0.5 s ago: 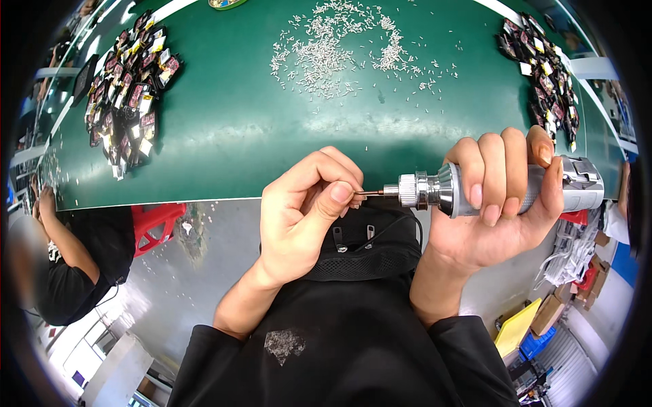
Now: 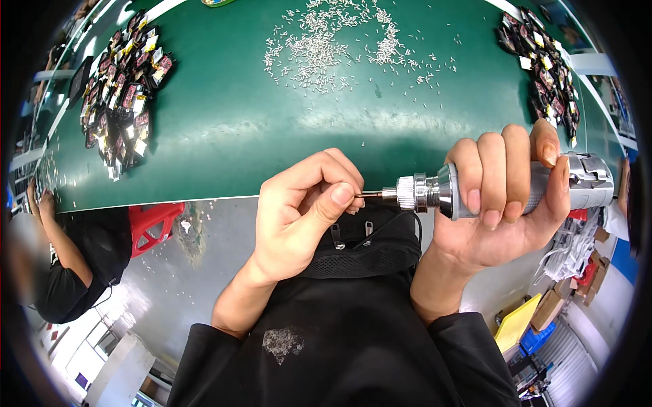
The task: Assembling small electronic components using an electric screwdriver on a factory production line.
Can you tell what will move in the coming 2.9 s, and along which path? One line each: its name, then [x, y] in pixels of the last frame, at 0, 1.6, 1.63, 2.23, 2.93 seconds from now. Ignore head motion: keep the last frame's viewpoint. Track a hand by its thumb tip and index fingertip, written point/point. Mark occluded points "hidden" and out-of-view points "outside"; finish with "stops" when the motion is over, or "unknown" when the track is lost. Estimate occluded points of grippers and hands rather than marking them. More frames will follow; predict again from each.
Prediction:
silver electric screwdriver: [507, 188] [494, 157] [494, 160] [494, 153] [397, 195]
small black electronic component with red face: hidden outside outside [213, 7] [303, 149]
left hand: [353, 190]/[353, 202] outside outside [197, 36]/outside [283, 170]/[298, 136]
right hand: [572, 169]/[554, 159] [501, 139]/[492, 142] [501, 141]/[492, 144] [511, 131]/[499, 136] [385, 194]/[376, 197]

